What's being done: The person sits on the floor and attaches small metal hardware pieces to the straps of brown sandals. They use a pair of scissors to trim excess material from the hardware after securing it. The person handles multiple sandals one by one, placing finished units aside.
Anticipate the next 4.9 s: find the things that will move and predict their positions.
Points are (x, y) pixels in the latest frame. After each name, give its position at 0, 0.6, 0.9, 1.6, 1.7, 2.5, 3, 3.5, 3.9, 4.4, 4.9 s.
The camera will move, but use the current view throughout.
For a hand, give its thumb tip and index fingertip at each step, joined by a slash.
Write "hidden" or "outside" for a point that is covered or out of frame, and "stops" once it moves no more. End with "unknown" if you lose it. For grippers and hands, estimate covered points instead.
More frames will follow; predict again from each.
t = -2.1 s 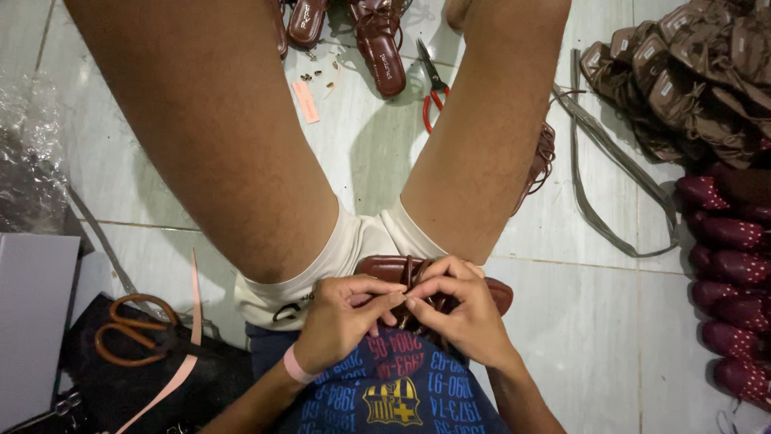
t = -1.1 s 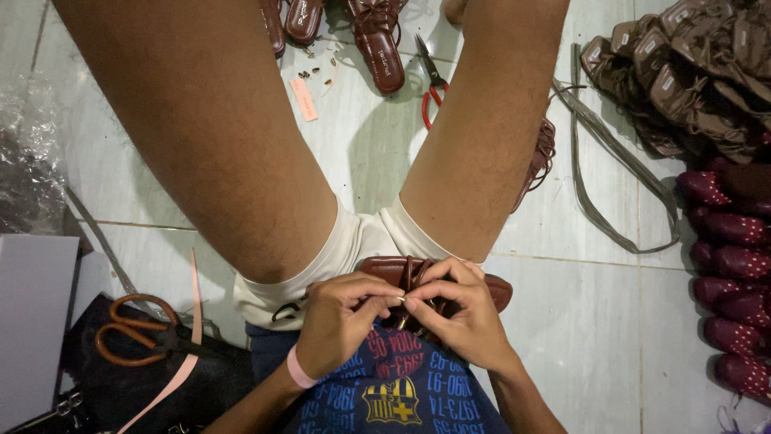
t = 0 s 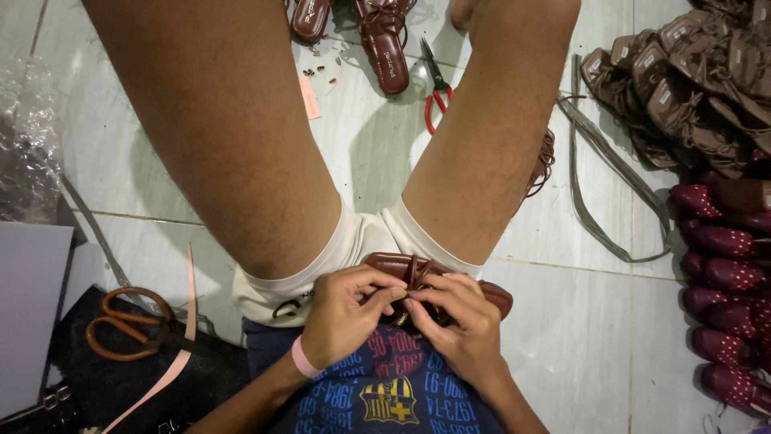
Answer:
left hand: (395, 291)/(401, 285) (396, 292)/(403, 285) (400, 294)/(401, 286) (400, 289)/(400, 285) (400, 286)/(403, 282) (403, 285)/(410, 268) (408, 291)/(410, 270) (401, 281)/(409, 272) (402, 289)/(409, 284) stops
right hand: (411, 305)/(418, 290) (409, 304)/(417, 291) (409, 304)/(418, 295) (415, 305)/(421, 289) (415, 304)/(417, 289) (430, 298)/(426, 272) (429, 293)/(438, 263) (417, 300)/(425, 280) (414, 301)/(421, 290) stops

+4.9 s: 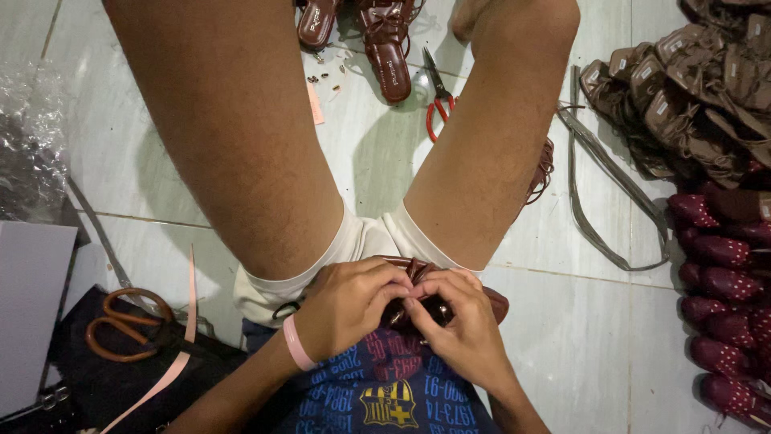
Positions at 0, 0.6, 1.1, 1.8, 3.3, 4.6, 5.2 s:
brown lace-up sandal: (431, 291) (431, 287) (432, 291) (438, 294) outside outside outside
left hand: (401, 292)/(404, 285) (399, 288)/(401, 271) (396, 301)/(411, 272) (398, 298)/(420, 274) outside (345, 48)/(332, 40) (366, 35)/(367, 28)
right hand: (408, 304)/(415, 296) (416, 310)/(430, 258) (500, 270)/(479, 267) (477, 285)/(477, 290) outside (367, 37)/(373, 36) (377, 41)/(377, 40)

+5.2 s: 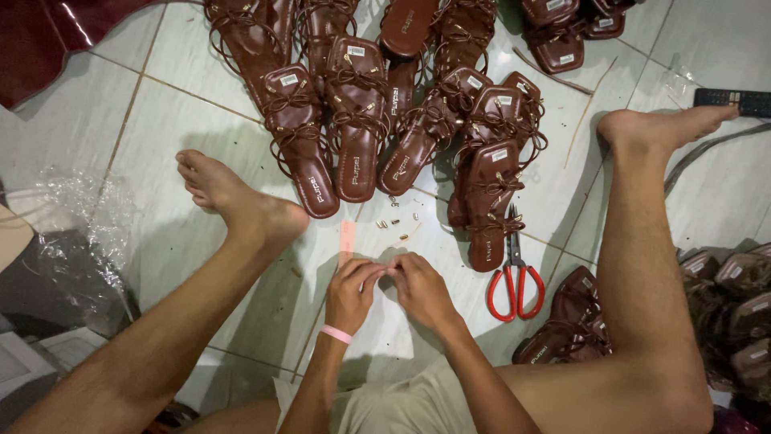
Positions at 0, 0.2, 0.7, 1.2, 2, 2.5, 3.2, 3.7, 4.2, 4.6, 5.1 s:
left hand: (379, 271)/(382, 263) (380, 271)/(381, 265) (381, 253)/(382, 243) (379, 249)/(380, 241) (370, 257)/(376, 253) (374, 236)/(372, 240) (381, 229)/(383, 209) (383, 228)/(386, 221) (381, 315)/(381, 347) outside outside
right hand: (393, 271)/(394, 266) (393, 270)/(394, 265) (419, 263)/(423, 262) (418, 271)/(422, 267) (412, 283)/(407, 268) (404, 248)/(412, 238) (415, 249)/(419, 245) (422, 248)/(425, 245) (417, 376)/(419, 371) outside outside

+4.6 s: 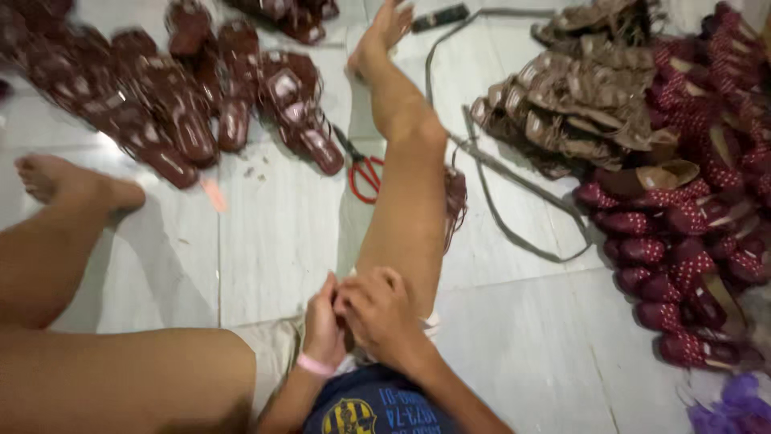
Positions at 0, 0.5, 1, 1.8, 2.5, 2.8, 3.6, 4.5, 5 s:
brown lace-up sandal: (453, 205) (453, 205) (477, 221) (500, 245) (494, 257) (510, 264) (394, 341) (369, 186) (447, 232)
left hand: (328, 279)/(349, 287) (399, 363)/(381, 385) (394, 342)/(413, 362) (375, 391)/(355, 328) (385, 406)/(370, 408) (372, 371)/(372, 369) outside (371, 390)/(369, 383) (310, 366)/(322, 338)
right hand: (349, 320)/(346, 311) (478, 259)/(489, 257) (466, 237)/(460, 240) (493, 294)/(493, 274) (484, 308)/(490, 284) (494, 334)/(500, 299) (428, 397)/(406, 364) (366, 259)/(367, 232) (439, 319)/(437, 279)

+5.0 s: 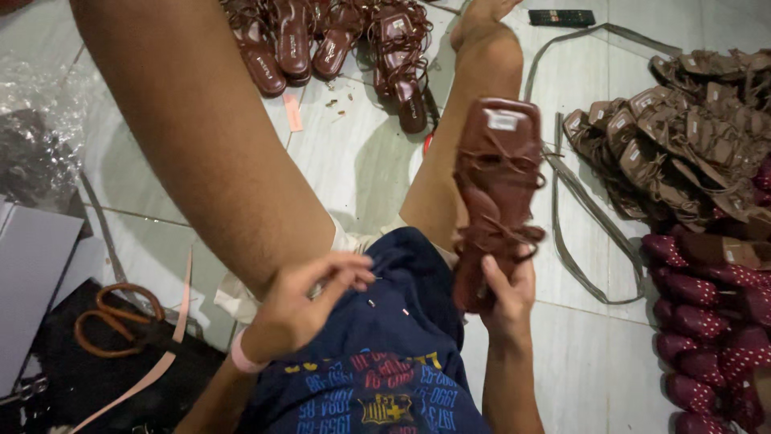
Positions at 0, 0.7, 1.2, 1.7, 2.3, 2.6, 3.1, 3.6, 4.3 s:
brown lace-up sandal: (496, 203) (251, 212) (427, 293) (432, 300) (418, 301) (419, 306) (431, 318) (436, 316) (434, 312)
small gold metal cord tip: hidden hidden hidden hidden hidden hidden (413, 320) (448, 331) (448, 337)
left hand: (357, 276)/(370, 258) (276, 268)/(262, 247) (423, 328)/(423, 291) (411, 370)/(414, 320) (365, 331)/(374, 321) (374, 327)/(366, 321) (413, 329)/(419, 315) (440, 333)/(438, 323) (424, 345)/(440, 329)
right hand: (483, 262)/(486, 229) (409, 330)/(414, 315) (464, 311)/(466, 291) (486, 323)/(492, 326) (445, 321)/(448, 322) (448, 332)/(450, 334) (465, 354)/(475, 357) (486, 349)/(490, 353) (458, 336)/(460, 334)

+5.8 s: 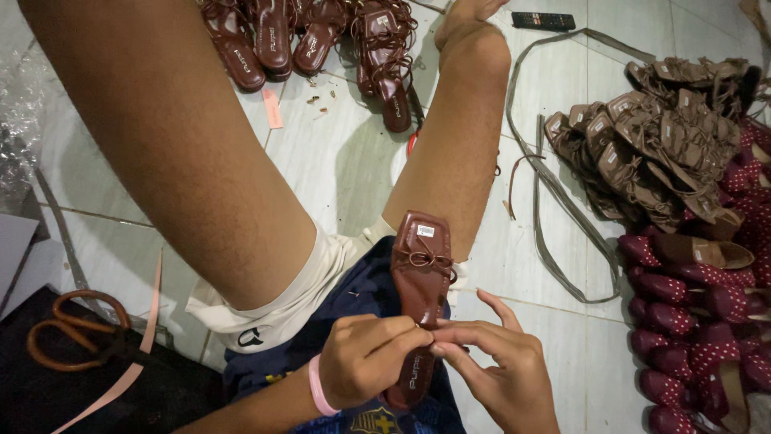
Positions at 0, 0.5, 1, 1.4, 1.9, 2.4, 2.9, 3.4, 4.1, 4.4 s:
small gold metal cord tip: (431, 339) (426, 333) (426, 329) (426, 331) (439, 322) (422, 351) (429, 333) hidden hidden hidden
small gold metal cord tip: hidden hidden hidden hidden hidden hidden (405, 300) (412, 325) (420, 326) (419, 326)
left hand: (411, 343)/(423, 331) (409, 335)/(416, 329) (412, 330)/(415, 320) (407, 328)/(396, 319) (388, 329)/(386, 321) (420, 326)/(423, 323) (394, 303)/(398, 298) (403, 324)/(402, 319) (391, 336)/(407, 323) (401, 332)/(408, 321)
right hand: (436, 350)/(439, 339) (429, 346)/(432, 335) (433, 335)/(437, 330) (434, 332)/(440, 326) (445, 328)/(447, 322) (426, 351)/(432, 345) (436, 336)/(442, 330) (429, 330)/(435, 323) (429, 335)/(431, 326) (427, 336)/(428, 325)

